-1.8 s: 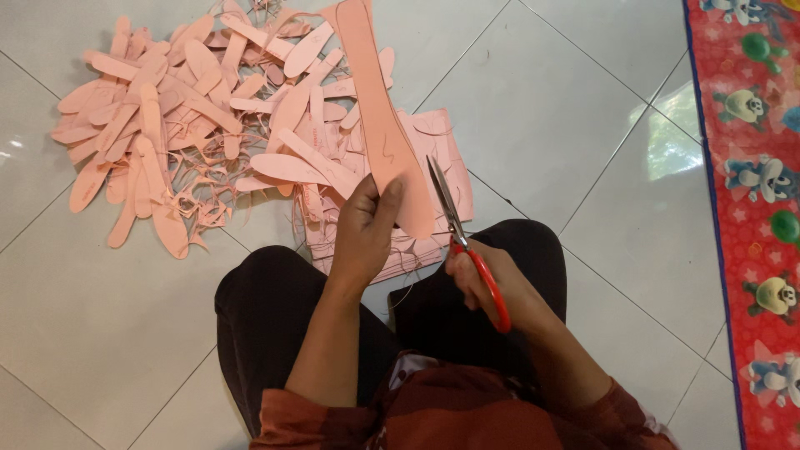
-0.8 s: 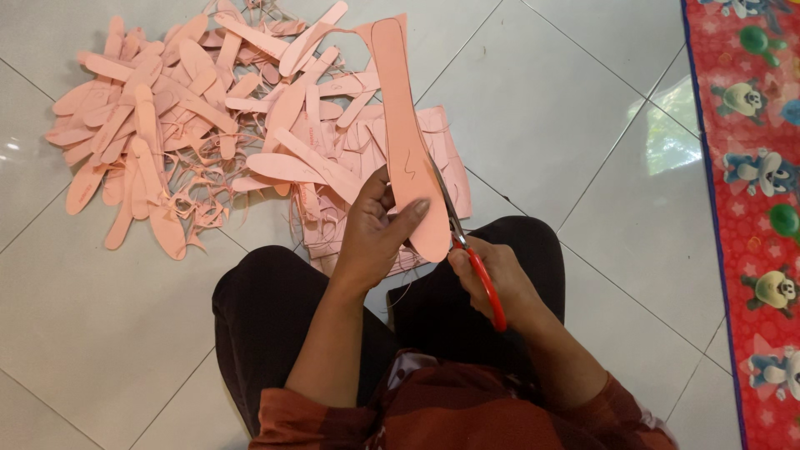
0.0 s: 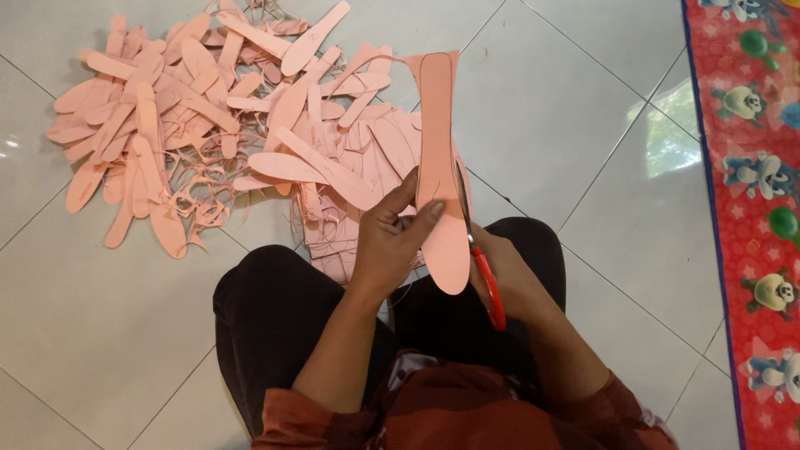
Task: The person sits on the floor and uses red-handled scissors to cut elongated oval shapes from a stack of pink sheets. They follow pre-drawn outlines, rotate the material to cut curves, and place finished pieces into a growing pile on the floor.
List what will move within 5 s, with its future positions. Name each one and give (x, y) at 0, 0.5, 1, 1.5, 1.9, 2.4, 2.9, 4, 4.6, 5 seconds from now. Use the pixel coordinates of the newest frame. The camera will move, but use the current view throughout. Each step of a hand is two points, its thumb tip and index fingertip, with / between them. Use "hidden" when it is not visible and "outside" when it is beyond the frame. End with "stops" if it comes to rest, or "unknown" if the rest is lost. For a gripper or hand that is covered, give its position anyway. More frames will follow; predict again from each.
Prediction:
red-handled scissors: (472, 245) (468, 245) (461, 249) (464, 242) (461, 245) (467, 224) (464, 222) (460, 221) (461, 226) (454, 217)
pink elongated oval cutout: (439, 172) (429, 172) (427, 207) (434, 211) (432, 214) (459, 246) (458, 247) (453, 244) stops
left hand: (440, 205)/(431, 164) (434, 202)/(425, 162) (426, 197)/(413, 160) (435, 197)/(425, 163) (417, 185)/(408, 155) (436, 201)/(426, 167) (437, 200)/(425, 165) (432, 198)/(414, 161) stops
right hand: (461, 255)/(447, 228) (454, 248)/(452, 246) (439, 264)/(431, 229) (445, 257)/(441, 242) (454, 260)/(449, 250) (443, 260)/(436, 246) (447, 257)/(446, 234) (448, 270)/(448, 250) (448, 270)/(442, 244) (448, 269)/(447, 249)

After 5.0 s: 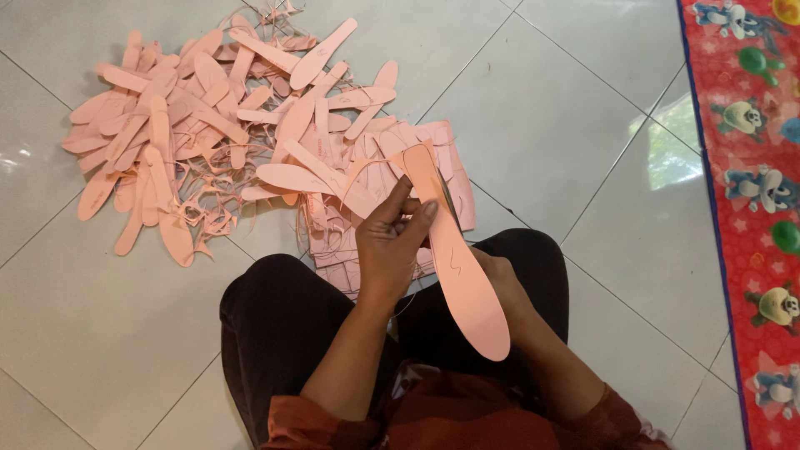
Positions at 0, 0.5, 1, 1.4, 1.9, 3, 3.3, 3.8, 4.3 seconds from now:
red-handled scissors: (458, 228) (465, 232) (468, 232) (471, 244) (479, 249) (476, 251) (477, 254) (478, 259) (488, 250)
pink elongated oval cutout: (454, 252) (465, 278) (469, 282) (466, 280) (470, 307) (445, 305) (423, 306) (416, 314) (387, 296)
left hand: (432, 208)/(415, 172) (440, 210)/(441, 198) (445, 210)/(448, 203) (439, 206)/(446, 202) (452, 213)/(452, 218) (450, 220)/(449, 229) (441, 224)/(442, 233) (445, 236)/(447, 229) (429, 235)/(439, 216)
right hand: (452, 280)/(450, 260) (446, 275)/(438, 243) (451, 273)/(448, 252) (454, 274)/(456, 266) (451, 270)/(449, 219) (463, 265)/(449, 252) (464, 272)/(461, 274) (477, 274)/(466, 284) (487, 260)/(489, 289)

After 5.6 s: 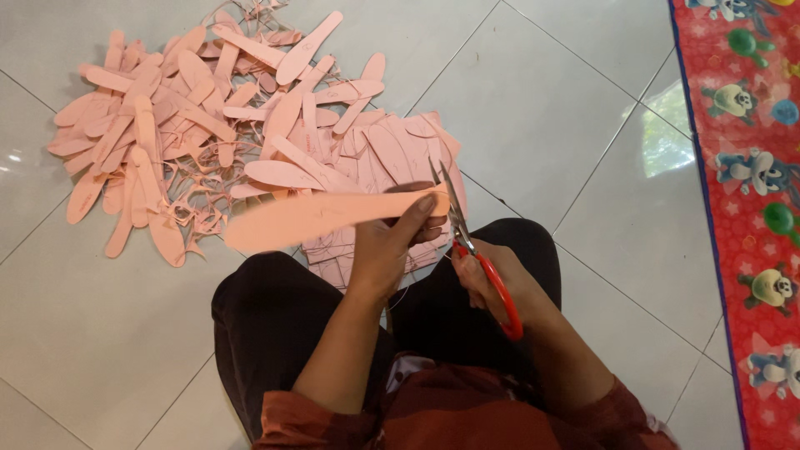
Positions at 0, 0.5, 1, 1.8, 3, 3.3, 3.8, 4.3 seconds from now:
red-handled scissors: (466, 245) (468, 244) (470, 246) (473, 260) (458, 242) (456, 245) stops
pink elongated oval cutout: (335, 212) (343, 187) (344, 179) (342, 158) (381, 117) (388, 128) (395, 132) (381, 146)
left hand: (426, 198)/(427, 189) (444, 206)/(414, 180) (443, 208)/(418, 182) (431, 224)/(410, 181) (431, 200)/(405, 171) (419, 195)/(406, 173) (427, 200)/(405, 170) (404, 186)/(382, 158)
right hand: (463, 254)/(467, 280) (460, 254)/(438, 245) (469, 254)/(444, 254) (469, 276)/(484, 287) (450, 251)/(458, 276) (447, 255)/(445, 272) (449, 252)/(459, 281) (443, 259)/(455, 283)

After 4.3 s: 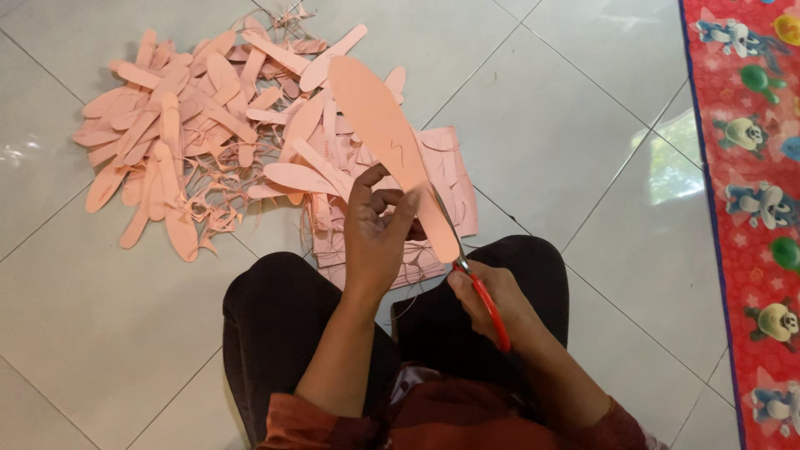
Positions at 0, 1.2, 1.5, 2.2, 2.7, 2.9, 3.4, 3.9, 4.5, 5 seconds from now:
red-handled scissors: (464, 264) (463, 267) (465, 255) (467, 255) (475, 255) (472, 256) (472, 253) (462, 195) (454, 169) (440, 178)
pink elongated oval cutout: (399, 156) (409, 175) (423, 189) (429, 194) (447, 216) (444, 215) (438, 210) (379, 188) (394, 201) (337, 152)
left hand: (419, 197)/(399, 168) (422, 199)/(403, 174) (433, 208)/(416, 181) (433, 207)/(418, 181) (446, 214)/(435, 195) (443, 211)/(432, 192) (435, 207)/(423, 184) (375, 186)/(368, 168) (403, 202)/(384, 186) (379, 186)/(331, 178)
right hand: (452, 271)/(462, 296) (445, 268)/(445, 265) (451, 272)/(440, 245) (459, 277)/(449, 253) (452, 274)/(447, 229) (448, 273)/(446, 232) (459, 262)/(453, 253) (434, 204)/(446, 221) (433, 180)/(458, 163) (418, 194)/(452, 174)

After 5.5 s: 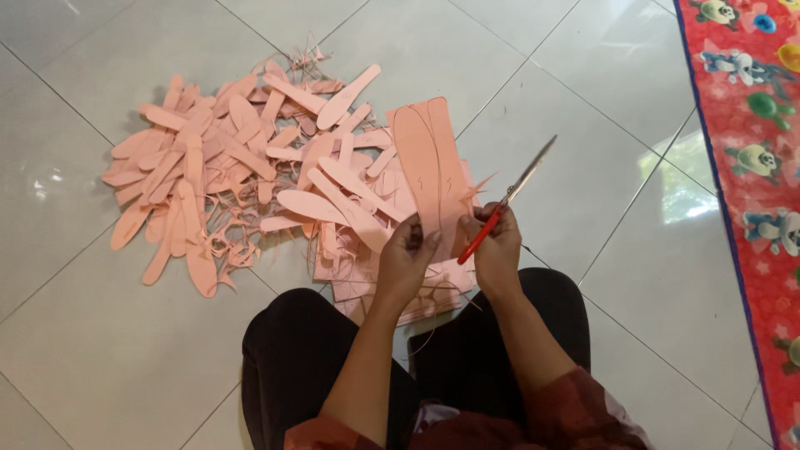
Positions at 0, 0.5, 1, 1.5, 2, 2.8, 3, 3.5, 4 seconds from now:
red-handled scissors: (504, 204) (486, 215) (492, 233) (472, 296) (493, 268) (502, 272) (502, 272) (519, 286) (498, 267)
pink sheet with two drawn outlines: (431, 177) (345, 159) (412, 168) (404, 257) (430, 293) (449, 304) (450, 307) (439, 309) (407, 279)
left hand: (440, 232)/(431, 215) (377, 214)/(372, 213) (414, 225)/(415, 215) (397, 226)/(380, 205) (429, 262)/(423, 224) (445, 267)/(436, 230) (448, 269)/(437, 232) (438, 276)/(432, 237) (444, 263)/(469, 259)
right hand: (464, 213)/(480, 207) (466, 234)/(477, 221) (465, 249)/(474, 241) (462, 323)/(456, 302) (487, 281)/(466, 278) (494, 282)/(475, 286) (493, 281)/(479, 292) (507, 293)/(513, 312) (500, 273)/(473, 300)

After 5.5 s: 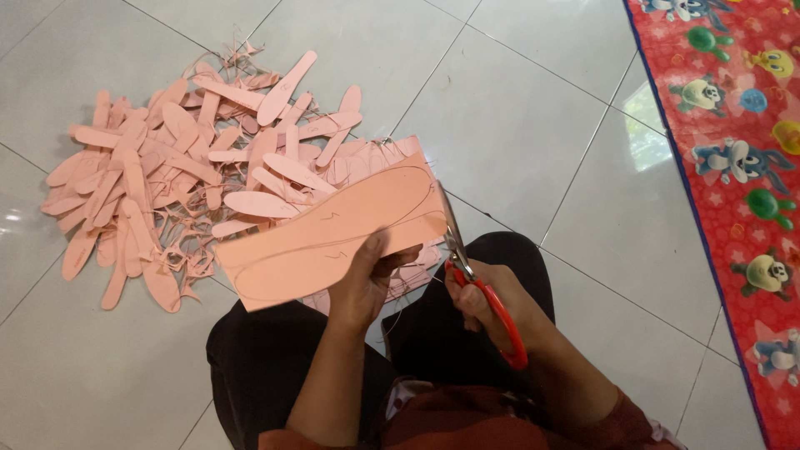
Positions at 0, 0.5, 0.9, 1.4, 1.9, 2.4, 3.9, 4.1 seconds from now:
pink sheet with two drawn outlines: (332, 233) (318, 222) (334, 219) (331, 202) (339, 162) (354, 151) (383, 149) (381, 152)
left hand: (375, 234)/(397, 228) (414, 235)/(419, 231) (429, 235)/(438, 238) (418, 232)/(430, 232) (408, 228)/(366, 191) (411, 235)/(366, 182) (404, 218)/(378, 178) (401, 224)/(379, 186)
right hand: (465, 284)/(463, 303) (448, 285)/(443, 299) (460, 283)/(427, 271) (462, 291)/(454, 299) (455, 297)/(469, 306) (458, 299)/(479, 315) (450, 287)/(474, 308) (450, 287)/(468, 307)

